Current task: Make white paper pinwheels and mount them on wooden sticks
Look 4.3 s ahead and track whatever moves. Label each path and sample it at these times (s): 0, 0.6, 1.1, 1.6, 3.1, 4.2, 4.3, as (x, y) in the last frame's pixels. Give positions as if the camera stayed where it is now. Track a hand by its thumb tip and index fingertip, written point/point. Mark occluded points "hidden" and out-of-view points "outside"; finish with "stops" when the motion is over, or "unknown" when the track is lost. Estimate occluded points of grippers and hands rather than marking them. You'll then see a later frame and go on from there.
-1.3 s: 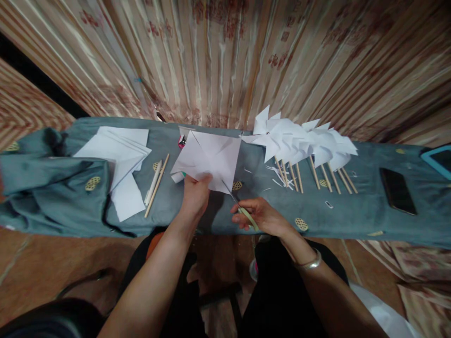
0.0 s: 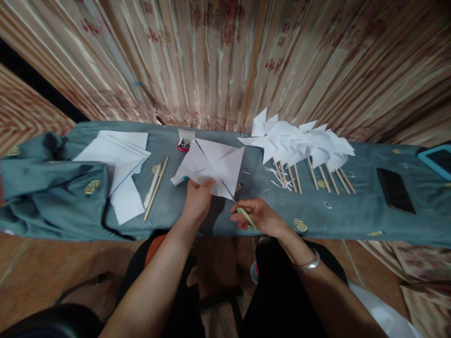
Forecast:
green-handled scissors: (240, 209) (239, 207) (239, 206) (239, 207) (238, 203) stops
right hand: (227, 221)/(233, 218) (228, 220)/(233, 218) (228, 219)/(233, 217) (228, 219)/(233, 217) (225, 215)/(230, 204) stops

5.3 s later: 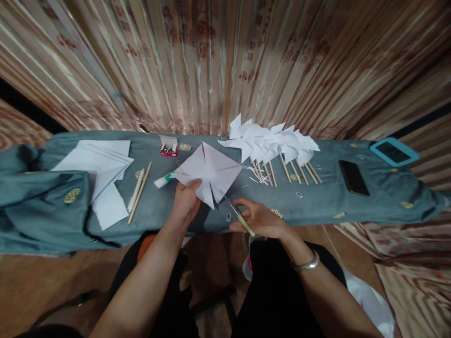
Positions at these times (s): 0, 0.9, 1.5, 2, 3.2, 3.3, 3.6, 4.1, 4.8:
white paper square with diagonal slits: (209, 173) (210, 185) (206, 185) stops
green-handled scissors: (238, 214) (260, 184) stops
green and white glue stick: (168, 177) (168, 177) (168, 177) (168, 177) (169, 176) (176, 173) (206, 183) (223, 169) (227, 162)
white glue stick cap: (159, 183) (159, 183) (159, 183) (159, 183) (157, 183) (161, 183) (193, 191) (173, 177) (172, 176)
left hand: (206, 180)/(198, 167) (206, 187)/(199, 175) (209, 204)/(213, 194) (209, 205)/(213, 194) (166, 183)/(166, 177) (175, 183)/(175, 177) (203, 193)/(203, 185) (179, 179)/(179, 173) (191, 182)/(197, 178)
right hand: (229, 229)/(231, 210) (260, 189)/(264, 187) (220, 184)/(217, 178) (249, 163)/(246, 162) (216, 181)/(212, 184) (209, 184)/(207, 180) (209, 182)/(208, 179) (226, 164)/(224, 170) (224, 164)/(224, 162)

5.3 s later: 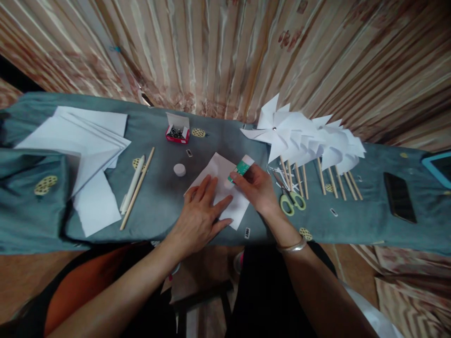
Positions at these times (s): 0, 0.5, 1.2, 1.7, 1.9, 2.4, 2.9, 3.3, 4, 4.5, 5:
green and white glue stick: (240, 170) (238, 172) (232, 170) (228, 173) (227, 174) (229, 184) (234, 188) (246, 177) (234, 174) (236, 173) (238, 173)
right hand: (231, 174)/(236, 175) (228, 178)/(234, 177) (222, 179)/(229, 178) (219, 183)/(226, 182) (219, 186)/(225, 183) (224, 193)/(222, 184) (227, 195)/(227, 185) (234, 183)/(237, 176) (224, 184)/(227, 177) (226, 183)/(229, 177) (228, 184)/(232, 179)

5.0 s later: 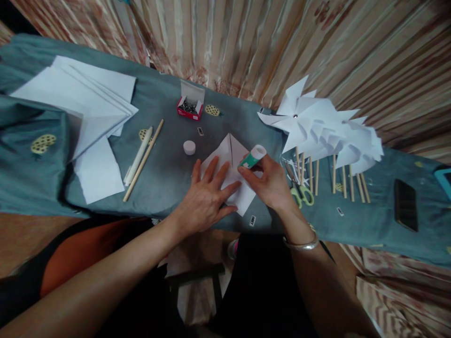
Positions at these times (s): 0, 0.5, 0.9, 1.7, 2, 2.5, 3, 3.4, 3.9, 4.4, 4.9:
green and white glue stick: (252, 158) (251, 160) (249, 162) (245, 162) (245, 160) (247, 159) (258, 159) (267, 158) (266, 153) (246, 155) (240, 159)
white glue stick cap: (189, 147) (189, 147) (189, 147) (189, 147) (189, 147) (189, 147) (189, 147) (189, 147) (192, 144) (195, 140) (212, 150)
left hand: (236, 208)/(239, 183) (235, 208)/(241, 186) (236, 208)/(242, 185) (236, 208)/(241, 186) (236, 208)/(239, 187) (236, 209)/(241, 185) (235, 208)/(241, 186) (234, 209)/(241, 186) (215, 175)/(220, 152) (198, 147)/(196, 137) (218, 158)/(213, 146)
right hand: (239, 168)/(244, 164) (239, 171)/(244, 165) (237, 172)/(242, 166) (234, 172)/(238, 167) (232, 170)/(236, 163) (235, 168)/(239, 160) (246, 166)/(250, 158) (257, 161)/(257, 157) (277, 142)/(267, 147) (255, 160)/(254, 153) (251, 162)/(248, 155)

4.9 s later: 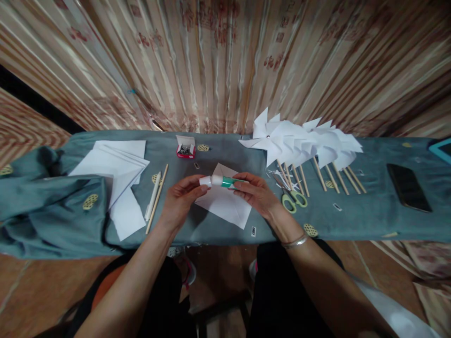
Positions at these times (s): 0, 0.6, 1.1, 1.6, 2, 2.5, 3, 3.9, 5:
green and white glue stick: (229, 182) (227, 186) (215, 192) (189, 179) stops
white glue stick cap: (205, 181) (210, 186) (198, 193) (183, 190) (173, 188) stops
left hand: (209, 187)/(205, 178) (212, 190)/(208, 180) (211, 195)/(206, 186) (194, 195)/(192, 183) (229, 223)/(234, 215) (230, 221)/(234, 212) (226, 216)/(230, 212) (226, 211)/(232, 206) (227, 206)/(231, 205)
right hand: (235, 184)/(234, 178) (232, 189)/(232, 182) (227, 193)/(228, 186) (247, 201)/(241, 198) (251, 218)/(236, 211) (248, 218)/(237, 206) (242, 212)/(238, 210) (239, 201)/(235, 202) (242, 204)/(228, 196)

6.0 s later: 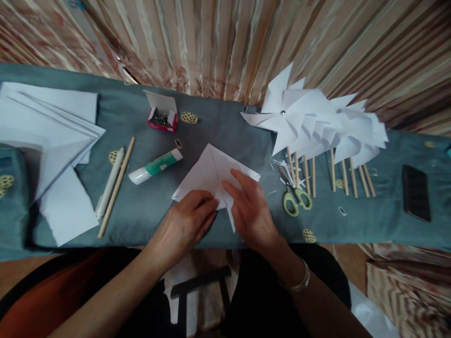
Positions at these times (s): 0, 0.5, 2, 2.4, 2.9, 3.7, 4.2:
left hand: (214, 212)/(220, 204) (191, 201)/(203, 196) (209, 223)/(217, 214) (209, 221)/(216, 214) stops
right hand: (237, 198)/(223, 183) (247, 194)/(244, 183) (221, 203)/(219, 204) (221, 203)/(219, 203) (221, 203)/(216, 203) (222, 206)/(206, 196) (234, 182)/(221, 163)

